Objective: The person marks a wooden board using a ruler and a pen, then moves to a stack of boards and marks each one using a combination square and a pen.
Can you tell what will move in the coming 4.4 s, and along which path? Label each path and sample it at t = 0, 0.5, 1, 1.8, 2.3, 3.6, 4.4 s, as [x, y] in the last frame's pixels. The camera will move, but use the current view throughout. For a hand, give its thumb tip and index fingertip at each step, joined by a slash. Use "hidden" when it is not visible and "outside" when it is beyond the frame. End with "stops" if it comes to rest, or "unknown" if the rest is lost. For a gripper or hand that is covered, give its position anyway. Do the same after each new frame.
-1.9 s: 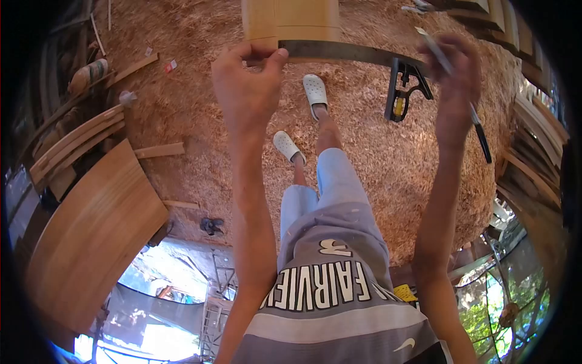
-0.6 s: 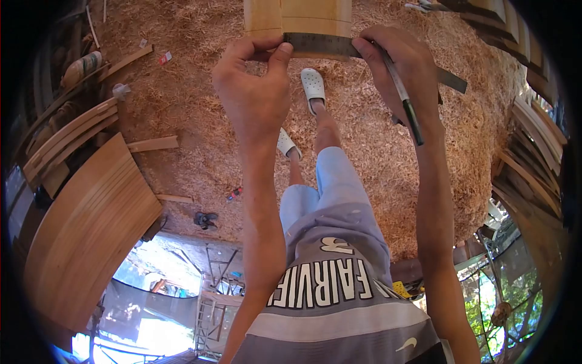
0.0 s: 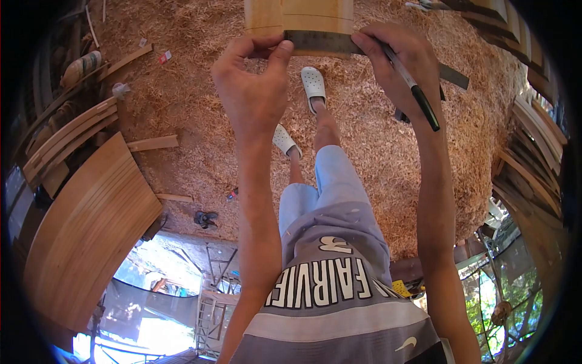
metal combination square: [346, 44] [348, 44] [346, 44] [337, 42] [335, 41] [352, 44] [352, 15]
clear pen with black cap: [411, 84] [412, 83] [412, 84] [408, 87] [402, 89] [405, 92] [407, 63]
left hand: [287, 46]/[279, 42] [290, 48]/[280, 43] [290, 48]/[280, 42] [290, 47]/[282, 42] [289, 47]/[281, 41] [287, 49]/[279, 43] [282, 38]/[279, 18]
right hand: [355, 38]/[362, 33] [356, 37]/[363, 32] [358, 35]/[363, 30] [346, 59]/[348, 56] [340, 60]/[344, 57] [371, 38]/[382, 38] [364, 12]/[374, 11]

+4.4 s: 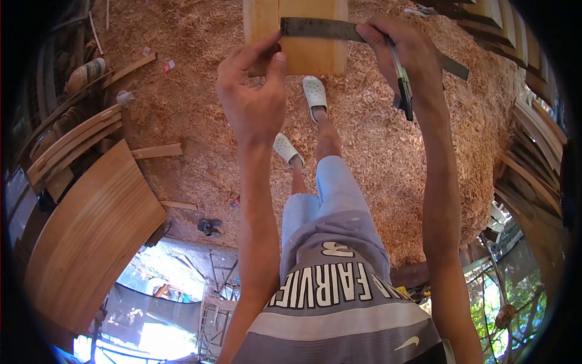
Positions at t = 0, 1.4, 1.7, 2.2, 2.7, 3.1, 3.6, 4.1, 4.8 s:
metal combination square: [347, 31] [349, 30] [348, 30] [346, 30] [327, 28] [328, 28] [327, 27] [326, 28] [318, 88]
clear pen with black cap: [401, 77] [401, 77] [400, 75] [397, 75] [404, 67] [402, 69] [401, 70] [402, 67] [343, 171]
left hand: [280, 57]/[277, 37] [285, 36]/[273, 41] [282, 32]/[271, 38] [287, 28]/[275, 32] [288, 28]/[275, 31] [288, 28]/[275, 31] [287, 27]/[275, 32] [286, 27]/[275, 31] [291, 53]/[260, 10]
right hand: [359, 29]/[369, 26] [359, 27]/[368, 26] [359, 27]/[371, 27] [359, 26]/[370, 25] [348, 34]/[349, 29] [339, 45]/[343, 43] [337, 45]/[341, 39] [340, 46]/[345, 40] [329, 123]/[335, 123]

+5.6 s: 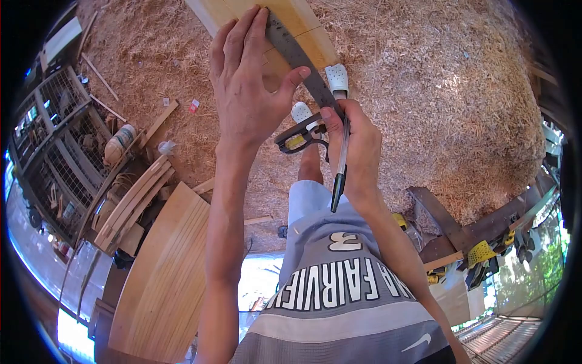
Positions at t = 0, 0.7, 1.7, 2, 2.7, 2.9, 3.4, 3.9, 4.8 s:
metal combination square: [316, 87] [318, 94] [317, 95] [318, 96] [319, 95] [320, 96] [317, 93] [317, 95] [322, 108]
clear pen with black cap: [343, 164] [336, 168] [333, 169] [333, 169] [335, 169] [336, 166] [345, 162] [344, 163] [376, 77]
right hand: [325, 112]/[334, 115] [323, 114]/[331, 117] [321, 115]/[329, 117] [320, 114]/[328, 114] [322, 114]/[330, 118] [324, 114]/[331, 116] [326, 112]/[328, 112] [329, 110]/[331, 107] [323, 51]/[323, 49]

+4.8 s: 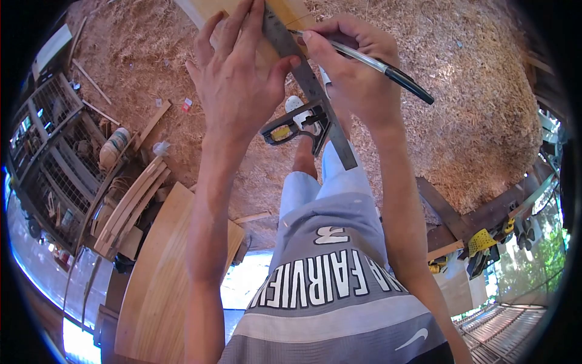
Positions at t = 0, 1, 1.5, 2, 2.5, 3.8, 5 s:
clear pen with black cap: [368, 61] [370, 28] [386, 74] [394, 87] [376, 119] [371, 67] [383, 53]
right hand: [312, 37]/[312, 35] [309, 28]/[308, 24] [323, 58]/[325, 50] [339, 71]/[338, 65] [325, 98]/[325, 103] [334, 38]/[328, 35] [330, 49]/[335, 45]

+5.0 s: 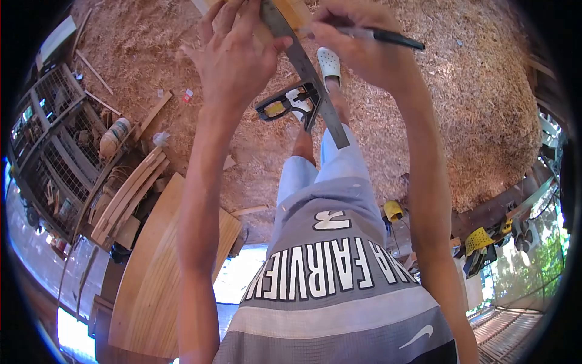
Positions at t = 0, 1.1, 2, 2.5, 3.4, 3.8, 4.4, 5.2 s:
metal combination square: [309, 77] [314, 76] [402, 114] [335, 58] [331, 75] [344, 43] outside outside
clear pen with black cap: [366, 34] [349, 4] [430, 105] [404, 83] [361, 54] [381, 55] outside outside
long wooden board with pen marks: [291, 11] [291, 11] outside hidden hidden hidden hidden hidden
left hand: [280, 46]/outside [282, 45]/outside [224, 27]/[228, 25] [258, 14]/[254, 20] outside unknown
right hand: [316, 31]/[321, 28] [306, 2]/[308, 1] [392, 76]/[387, 92] [323, 36]/[322, 45] [330, 33]/[316, 43] [340, 22]/[319, 33] unknown

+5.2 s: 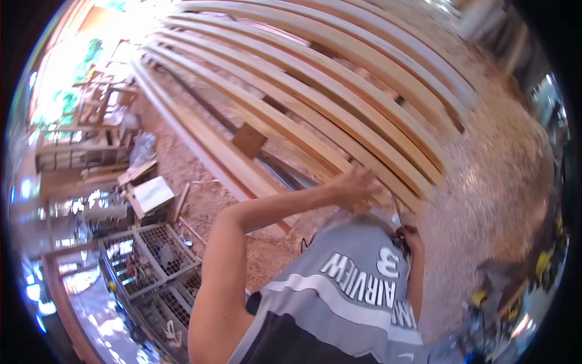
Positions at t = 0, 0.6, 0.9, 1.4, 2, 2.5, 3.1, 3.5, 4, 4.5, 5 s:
metal combination square: [400, 232] [376, 219] [360, 226] [383, 230] [398, 205] [409, 204] [409, 198] [408, 202] [410, 204] [415, 205] [416, 208]
clear pen with black cap: [399, 222] [392, 217] [376, 221] [404, 230] [407, 261] [406, 258] [405, 255] [416, 231] [426, 202] [427, 208] [427, 211]
long wooden board: [264, 115] [276, 127] [275, 144] [280, 148] [292, 131] stops
long wooden board: [305, 96] [305, 96] [305, 96] [305, 96] [305, 96] [305, 96] [305, 96] [305, 96] [321, 102] [328, 110] [321, 108]
left hand: [355, 209]/[381, 185] [348, 204]/[375, 192] [328, 221]/[357, 208] [362, 237]/[384, 220] [394, 209]/[406, 209] [405, 206]/[415, 207] [405, 201]/[412, 202] [405, 205]/[415, 203] [401, 202]/[423, 190] stops
right hand: [399, 228]/[396, 231] [379, 207]/[370, 210] [363, 216]/[353, 219] [390, 223]/[384, 222] [408, 249]/[400, 244] [415, 238]/[403, 235] [413, 247]/[404, 242] [421, 194]/[416, 187] [421, 191]/[414, 181] [421, 189]/[414, 183] [422, 194]/[413, 187]

